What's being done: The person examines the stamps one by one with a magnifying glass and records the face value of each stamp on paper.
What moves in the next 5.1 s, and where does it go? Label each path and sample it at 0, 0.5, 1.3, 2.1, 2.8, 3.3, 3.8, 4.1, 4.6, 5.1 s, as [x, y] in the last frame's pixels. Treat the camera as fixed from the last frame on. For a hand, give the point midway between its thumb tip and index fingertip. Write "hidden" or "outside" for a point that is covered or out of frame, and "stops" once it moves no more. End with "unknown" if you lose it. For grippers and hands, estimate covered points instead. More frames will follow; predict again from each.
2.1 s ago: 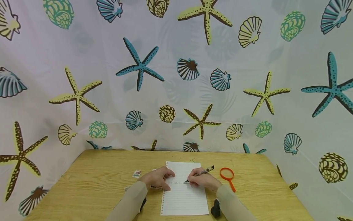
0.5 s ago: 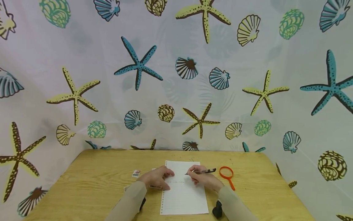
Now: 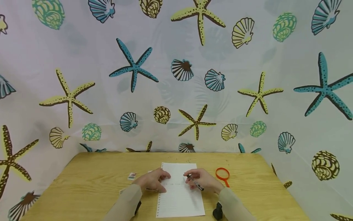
black pen: [195, 182] [190, 187] [200, 185] [208, 184] [209, 183] stops
right hand: [177, 172] [179, 169] [184, 169] [191, 171] stops

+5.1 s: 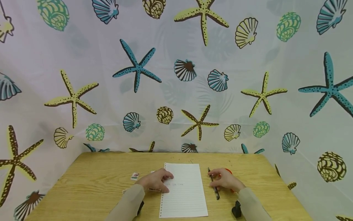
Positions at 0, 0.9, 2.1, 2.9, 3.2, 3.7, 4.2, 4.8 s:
orange magnifying glass: [228, 177] [228, 177] [227, 178] [226, 179] [227, 177] [224, 174] [217, 173] [211, 174]
left hand: [163, 177] [163, 172] [151, 162] [138, 160] [135, 161] [130, 165] [130, 168] [130, 169]
right hand: [196, 172] [206, 169] [211, 178] [212, 176] [212, 175] [209, 173] [204, 172] [198, 173]

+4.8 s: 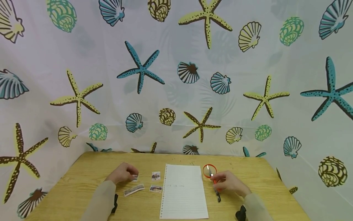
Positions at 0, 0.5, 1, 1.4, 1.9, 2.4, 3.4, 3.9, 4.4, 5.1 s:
orange magnifying glass: [212, 176] [207, 175] [198, 174] [191, 174] [181, 173] [173, 174] [153, 176] [146, 177] [143, 179] [142, 183]
right hand: [199, 175] [195, 175] [186, 174] [180, 175] [171, 174] [164, 174] [147, 175] [142, 177] [140, 179] [141, 183]

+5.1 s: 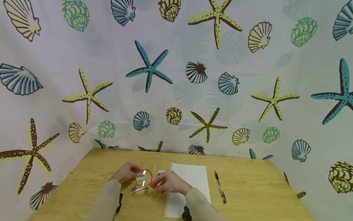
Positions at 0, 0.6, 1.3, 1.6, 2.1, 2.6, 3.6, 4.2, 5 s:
orange magnifying glass: [148, 181] [149, 182] [157, 178] [165, 176] [176, 175] [188, 173] [212, 171] [222, 173] [229, 180]
left hand: [134, 168] [135, 168] [135, 168] [135, 168] [136, 164] [142, 160] [158, 168] [167, 170] [173, 175]
right hand: [147, 180] [148, 181] [152, 179] [158, 177] [168, 175] [178, 174] [198, 170] [206, 171] [212, 177]

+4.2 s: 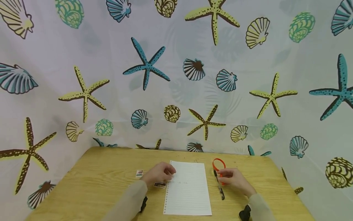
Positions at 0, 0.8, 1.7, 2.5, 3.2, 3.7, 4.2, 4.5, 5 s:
black pen: [219, 184] [219, 184] [219, 184] [219, 184] [219, 184] [217, 184] [217, 183] [212, 179] [208, 177]
orange magnifying glass: [220, 171] [227, 177] [231, 179] stops
left hand: [165, 168] [172, 172] [170, 176] stops
right hand: [205, 169] [211, 174] [215, 177] [209, 172] [203, 173] [200, 176] [200, 174] [196, 169] [195, 170]

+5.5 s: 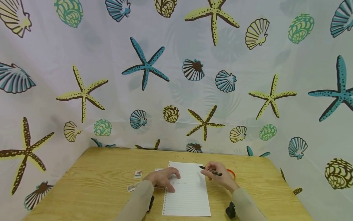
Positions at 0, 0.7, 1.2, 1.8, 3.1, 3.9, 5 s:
black pen: [211, 171] [208, 171] [206, 174] [206, 172] [204, 175] stops
right hand: [192, 166] [186, 163] [184, 168] [182, 166] [183, 173] stops

